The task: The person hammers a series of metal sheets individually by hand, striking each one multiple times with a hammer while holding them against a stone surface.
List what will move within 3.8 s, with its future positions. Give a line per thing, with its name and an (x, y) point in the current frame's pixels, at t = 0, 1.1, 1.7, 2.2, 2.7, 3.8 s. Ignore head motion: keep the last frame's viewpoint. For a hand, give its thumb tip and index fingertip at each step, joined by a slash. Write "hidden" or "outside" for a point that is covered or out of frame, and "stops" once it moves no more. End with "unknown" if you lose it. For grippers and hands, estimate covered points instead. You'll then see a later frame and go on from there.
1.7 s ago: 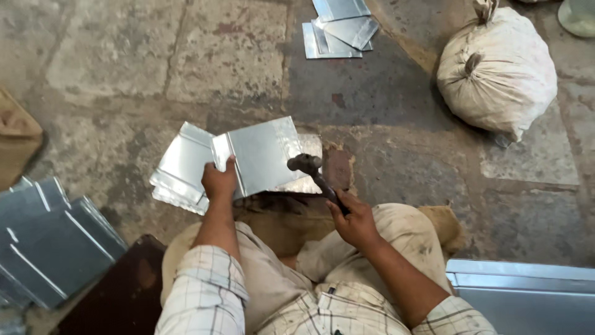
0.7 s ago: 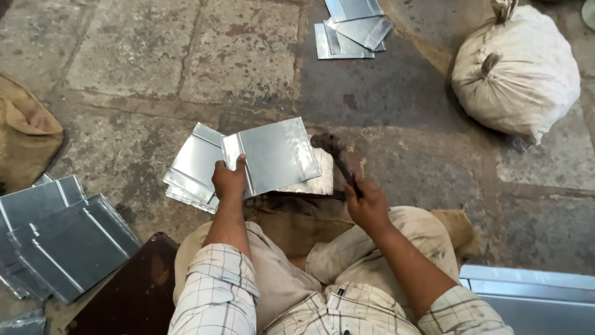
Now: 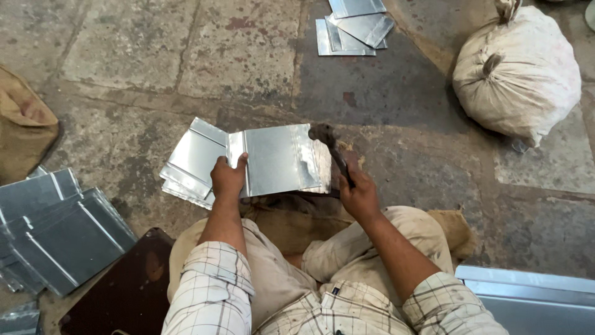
dark metal hammer: (337, 157) (331, 145) (342, 168) (350, 185) (357, 196) (355, 197)
shiny ridged metal sheet: (274, 160) (277, 162) (276, 164) (272, 164) (269, 150) (288, 169)
left hand: (248, 150)/(228, 157) (250, 152)/(228, 157) (250, 153)/(231, 160) (236, 152)/(230, 159) (254, 148)/(250, 146) (268, 151)/(246, 146)
right hand: (340, 176)/(343, 167) (335, 156)/(339, 142) (346, 176)/(349, 163) (339, 179)/(343, 181) (340, 194)/(342, 197) (347, 182)/(348, 187)

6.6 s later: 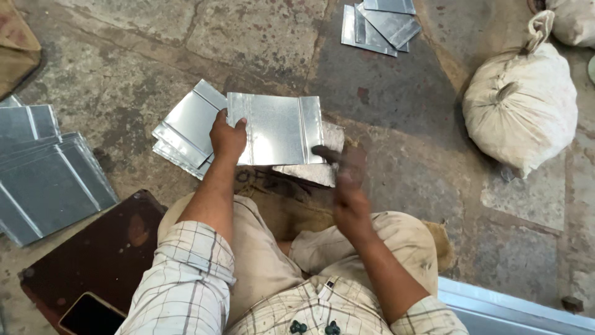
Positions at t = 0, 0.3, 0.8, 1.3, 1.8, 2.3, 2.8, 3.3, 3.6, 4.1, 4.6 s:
dark metal hammer: (348, 179) (403, 132) (331, 164) (349, 174) (496, 159) (401, 107) (341, 153) (346, 170) (458, 99) (348, 150) (349, 164)
shiny ridged metal sheet: (275, 129) (275, 129) (277, 131) (277, 131) (279, 132) (282, 134) (283, 139) stops
left hand: (245, 116)/(226, 104) (244, 115)/(229, 104) (246, 115)/(226, 104) (246, 116)/(226, 105) (247, 115)/(228, 104) (248, 116)/(232, 106) (252, 115)/(237, 104) (260, 123)/(237, 109) (260, 123)/(237, 109) stops
right hand: (342, 185)/(345, 177) (390, 162)/(412, 144) (334, 176)/(345, 154) (345, 180)/(349, 162) (418, 167)/(431, 154) (398, 135)/(423, 116) (346, 164)/(349, 151) (337, 185)/(338, 164) (422, 144)/(438, 128) (351, 168)/(363, 142) (351, 174)/(356, 156)

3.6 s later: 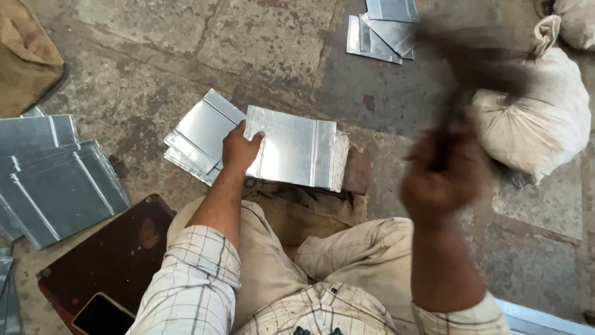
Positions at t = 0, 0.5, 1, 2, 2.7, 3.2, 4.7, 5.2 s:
dark metal hammer: (456, 104) (351, 157) (353, 170) (473, 87) (516, 89) (386, 115) (545, 72) (393, 108)
right hand: (422, 149)/(437, 133) (354, 174)/(366, 148) (355, 181)/(359, 162) (435, 132)/(456, 114) (456, 132)/(476, 119) (385, 145)/(398, 125) (465, 118)/(497, 103) (393, 138)/(413, 114)

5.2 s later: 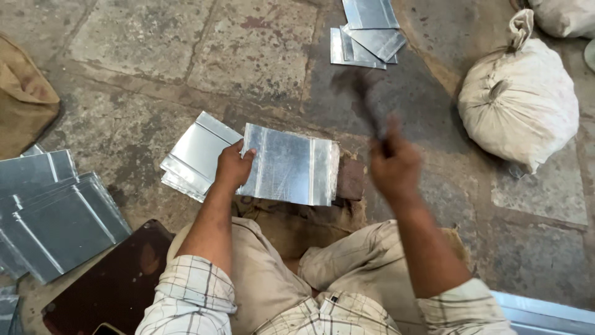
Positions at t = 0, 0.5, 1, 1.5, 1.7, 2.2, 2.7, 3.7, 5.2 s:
dark metal hammer: (372, 116) (338, 165) (436, 158) (434, 70) (379, 142) (362, 201) (363, 206) (365, 205) (359, 171)
shiny ridged metal sheet: (287, 166) (286, 166) (286, 167) (285, 168) (285, 168) (286, 172) (302, 157) (283, 160) (278, 155)
left hand: (257, 146)/(244, 136) (257, 147)/(243, 136) (256, 149)/(242, 138) (254, 151)/(251, 143) (255, 147)/(247, 137) (251, 152)/(246, 150) (261, 162)/(269, 152) (266, 148)/(233, 157) (259, 145)/(236, 158)
right hand: (376, 145)/(391, 120) (340, 176)/(344, 156) (391, 155)/(394, 153) (403, 117)/(423, 96) (367, 151)/(371, 141) (350, 200)/(351, 197) (351, 195)/(351, 200) (353, 196)/(356, 204) (358, 193)/(363, 186)

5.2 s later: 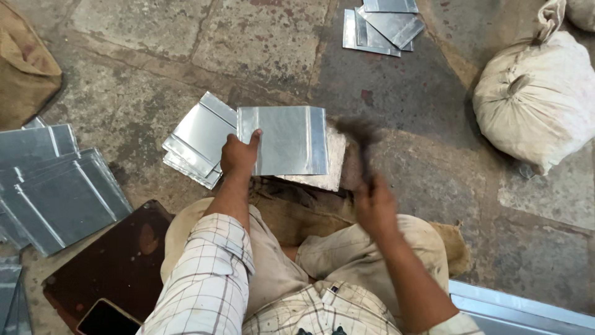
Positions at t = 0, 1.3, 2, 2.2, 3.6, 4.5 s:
dark metal hammer: (364, 163) (352, 167) (355, 166) (560, 182) (576, 209) (386, 174)
shiny ridged metal sheet: (282, 140) (287, 143) (289, 149) (289, 152) (289, 160) (289, 160)
left hand: (263, 129)/(238, 142) (266, 129)/(239, 132) (268, 136)/(240, 134) (268, 136)/(240, 136) (269, 142)/(241, 141) (266, 144)/(240, 144)
right hand: (362, 185)/(367, 179) (353, 188)/(355, 182) (352, 187)/(359, 187) (501, 185)/(492, 175) (514, 198)/(515, 185) (373, 180)/(382, 168)

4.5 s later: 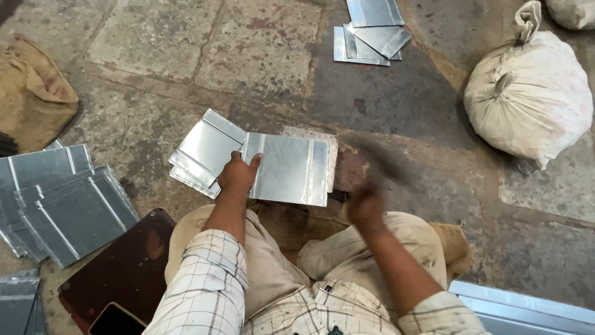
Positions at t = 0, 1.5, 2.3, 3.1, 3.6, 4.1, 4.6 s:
dark metal hammer: (374, 175) (345, 149) (332, 157) (353, 142) (351, 163) (331, 176) (337, 162)
right hand: (362, 181)/(369, 169) (352, 176)/(357, 160) (345, 174)/(345, 156) (354, 178)/(361, 164) (349, 183)/(358, 169) (345, 193)/(347, 182) (346, 193)/(352, 179)

